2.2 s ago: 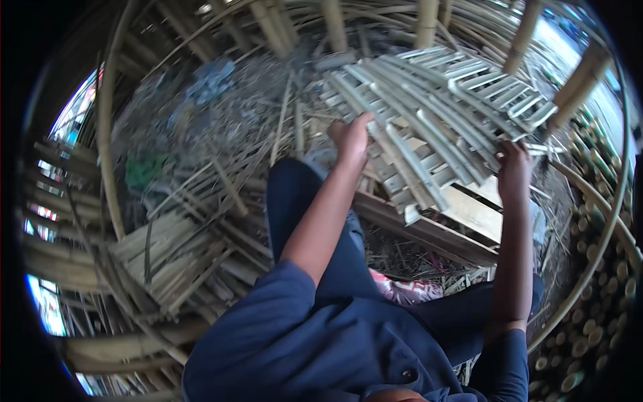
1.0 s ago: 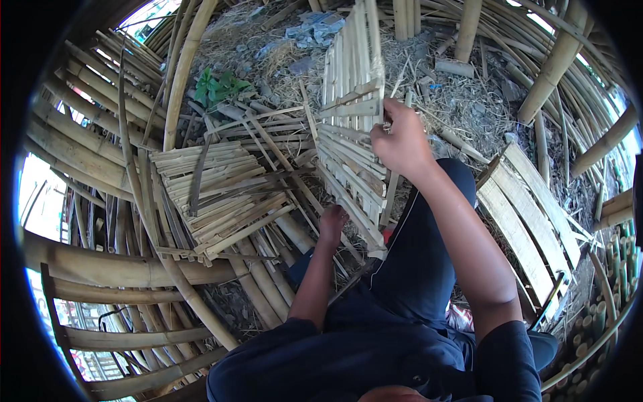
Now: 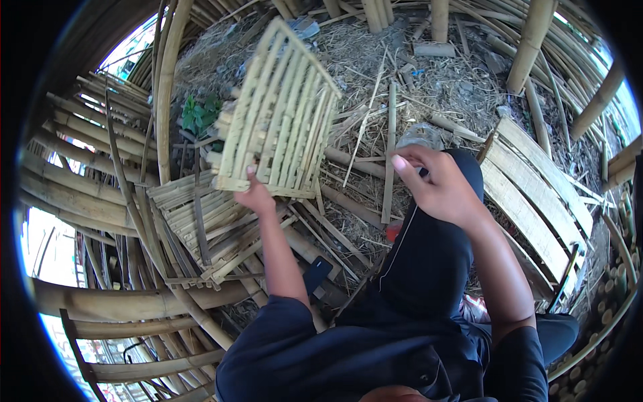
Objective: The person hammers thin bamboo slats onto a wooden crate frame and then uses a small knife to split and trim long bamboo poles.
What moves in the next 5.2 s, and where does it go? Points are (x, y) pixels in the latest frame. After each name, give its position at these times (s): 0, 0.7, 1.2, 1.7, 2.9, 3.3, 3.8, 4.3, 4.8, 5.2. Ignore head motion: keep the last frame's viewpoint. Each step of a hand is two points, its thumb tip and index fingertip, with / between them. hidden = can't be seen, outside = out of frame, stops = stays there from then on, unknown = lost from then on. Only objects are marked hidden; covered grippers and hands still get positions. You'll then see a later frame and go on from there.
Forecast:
slatted bamboo panel: (278, 119) (259, 171) stops
pair of thin bamboo strips: (390, 146) (390, 146) (390, 146) (381, 137) (387, 91) (524, 78) (623, 203) (543, 147) (144, 225) (108, 275)
left hand: (250, 167)/(244, 164) (216, 204)/(216, 212) (366, 192)/(359, 180) (371, 204)/(360, 196) (352, 151)/(349, 163) (399, 154)/(393, 167) (469, 236)/(459, 234) (398, 222)/(392, 222) (209, 252)/(211, 254) (154, 288)/(156, 297)
right hand: (396, 160)/(397, 155) (454, 187)/(445, 187) (480, 197)/(469, 196) (504, 198)/(491, 198) (514, 191)/(502, 198) (554, 173)/(536, 167) (576, 143)/(561, 128) (489, 132)/(488, 107) (425, 181)/(421, 155) (396, 209)/(392, 185)

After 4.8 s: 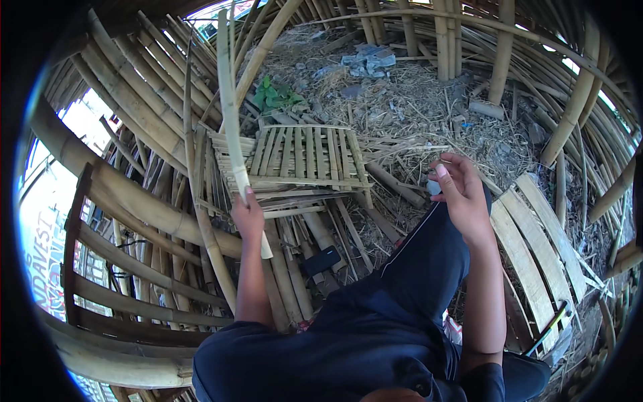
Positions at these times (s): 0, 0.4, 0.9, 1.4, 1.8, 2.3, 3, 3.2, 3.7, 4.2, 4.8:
wooden crate: (535, 251) (535, 251) (535, 251) (535, 251) (535, 251) (518, 263) (518, 261) (519, 262) (533, 270) (544, 275) (553, 247)
pair of thin bamboo strips: (230, 126) (155, 160) hidden hidden hidden hidden hidden hidden hidden hidden hidden
yellow and black hammer: (551, 325) (551, 325) (551, 325) (551, 325) (551, 325) (548, 316) (561, 331) (560, 329) (562, 348) (560, 358) (579, 336)
left hand: (249, 189)/(248, 195) (179, 204)/(175, 213) (188, 218)/(183, 217) (389, 179)/(399, 131) (562, 290)/(584, 269) (516, 205)/(515, 184) (494, 206)/(488, 216) (498, 206)/(493, 216) (519, 205)/(520, 217) (546, 216)/(545, 217) (548, 187)/(552, 184)
right hand: (439, 168)/(442, 158) (414, 181)/(416, 172) (417, 190)/(417, 182) (498, 188)/(455, 174) (570, 312)/(601, 254) (535, 330)/(540, 337) (554, 333)/(544, 349) (553, 335)/(546, 350) (562, 346)/(546, 366) (556, 358)/(546, 374) (573, 342)/(564, 360)

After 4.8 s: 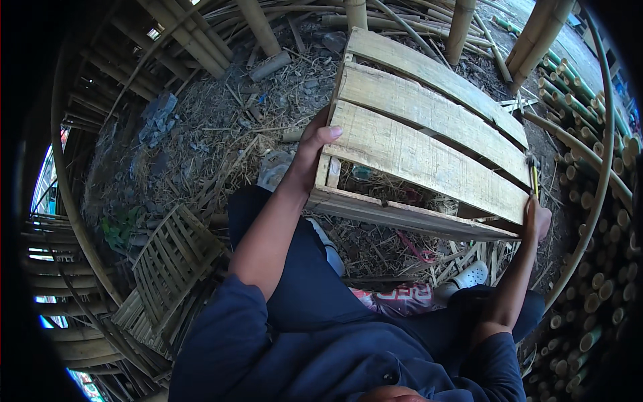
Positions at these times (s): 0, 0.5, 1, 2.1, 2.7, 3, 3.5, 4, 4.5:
wooden crate: (427, 136) (310, 93) (222, 127) (220, 132) (232, 125) stops
yellow and black hammer: (535, 181) (457, 60) (269, 31) (402, 197) (412, 214) (421, 192) (441, 194) (433, 207) (428, 213)
pair of long pale bamboo slats: (495, 114) (495, 114) (495, 114) (495, 114) (495, 114) (495, 114) (465, 109) (472, 112) (479, 125)
left hand: (337, 132)/(352, 106) (175, 176)/(191, 146) (162, 201)/(164, 186) (234, 135)/(212, 124) (362, 143)/(362, 118) (389, 138)/(400, 97) (392, 130)/(392, 111) (396, 112)/(393, 106) (357, 106)/(354, 93)
right hand: (532, 194)/(538, 211) (464, 78)/(484, 95) (286, 35)/(310, 35) (397, 209)/(402, 216) (404, 225)/(406, 233) (413, 204)/(413, 213) (428, 200)/(426, 211) (419, 212)/(417, 222) (415, 221)/(419, 224)

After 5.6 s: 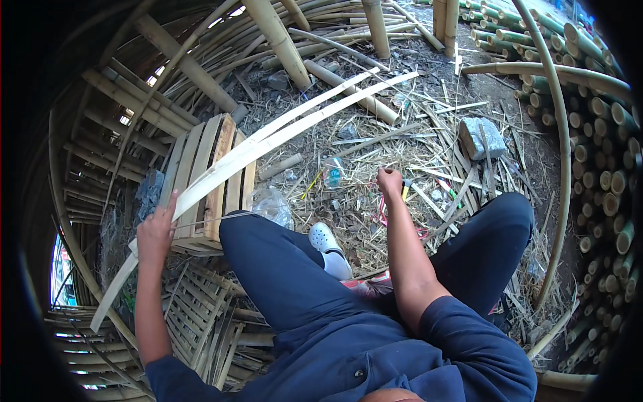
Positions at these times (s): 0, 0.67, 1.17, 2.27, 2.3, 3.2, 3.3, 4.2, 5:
pair of long pale bamboo slats: (246, 153) (240, 130) (275, 155) (286, 157) (285, 156) (225, 170) (216, 179) (131, 221) (132, 283)
green-handled knife: (449, 189) (449, 189) (449, 189) (451, 184) (449, 181) (413, 112) (415, 111) (363, 122) (365, 125)
left hand: (172, 222)/(175, 187) (119, 217)/(123, 185) (141, 244)/(142, 218) (146, 251)/(149, 226) (147, 253)/(149, 228) (120, 273)/(124, 238) (112, 281)/(115, 246) (106, 355)/(93, 331) (160, 368)/(146, 360)
right hand: (382, 167)/(383, 171) (384, 183)/(385, 188) (438, 192)/(439, 194) (453, 189)/(453, 189) (451, 186)/(451, 186) (412, 104)/(406, 104) (412, 102)/(406, 104) (359, 111)/(352, 115) (362, 116)/(357, 119)

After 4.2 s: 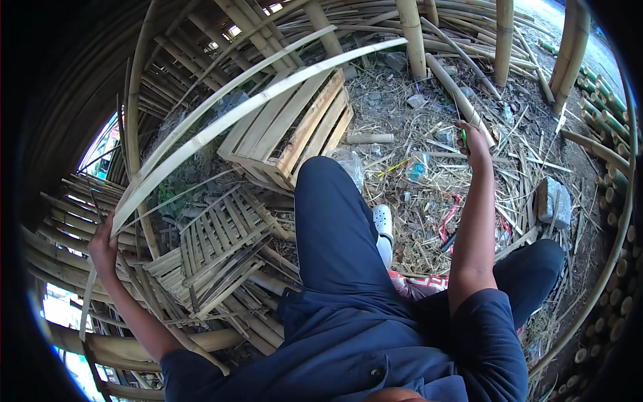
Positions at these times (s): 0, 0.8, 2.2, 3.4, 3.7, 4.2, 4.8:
pair of long pale bamboo slats: (206, 126) (176, 183) (243, 129) (318, 90) (339, 108) (387, 127) (400, 111)
green-handled knife: (463, 134) (462, 137) (440, 113) (443, 107) (403, 132) (384, 154) (412, 120)
left hand: (111, 238)/(110, 211) (159, 271)/(149, 259) (197, 251)/(189, 237) (321, 86)/(318, 97) (349, 74)/(351, 87) (381, 102)/(391, 112) (384, 107)/(399, 110)
right hand: (461, 123)/(453, 123) (462, 129)/(456, 129) (423, 105)/(424, 120) (410, 112)/(417, 126) (362, 135)/(375, 138) (378, 201)/(395, 185) (415, 168)/(426, 152)

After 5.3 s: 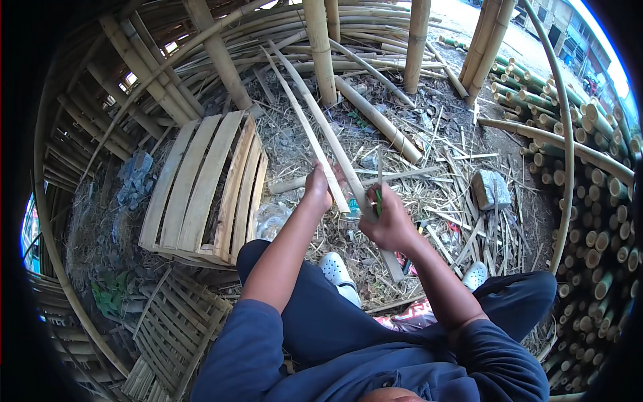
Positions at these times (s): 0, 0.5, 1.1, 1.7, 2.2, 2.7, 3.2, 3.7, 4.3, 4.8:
pair of long pale bamboo slats: (334, 161) (313, 148) (309, 156) (310, 155) (322, 146) (338, 136) (358, 144) (396, 162) (377, 198) (507, 189)
green-handled knife: (379, 193) (336, 163) hidden hidden (319, 200) (314, 194) (323, 186) (321, 189) (344, 200) (489, 228)
left hand: (316, 160)/(336, 160) (326, 156)/(335, 161) (320, 161)/(327, 163) (313, 163)/(326, 167) (309, 166)/(325, 172) (319, 164)/(319, 167) (339, 183)/(336, 170) (332, 173)/(333, 166) (323, 167)/(346, 159) (504, 186)/(505, 199)
right hand: (365, 218)/(372, 199) (330, 184)/(340, 168) (328, 175)/(333, 170) (315, 186)/(326, 195) (322, 177)/(331, 186) (343, 166)/(358, 177) (376, 193)/(385, 197) (465, 271)/(468, 277) (502, 338)/(497, 337) (525, 364)/(526, 359)

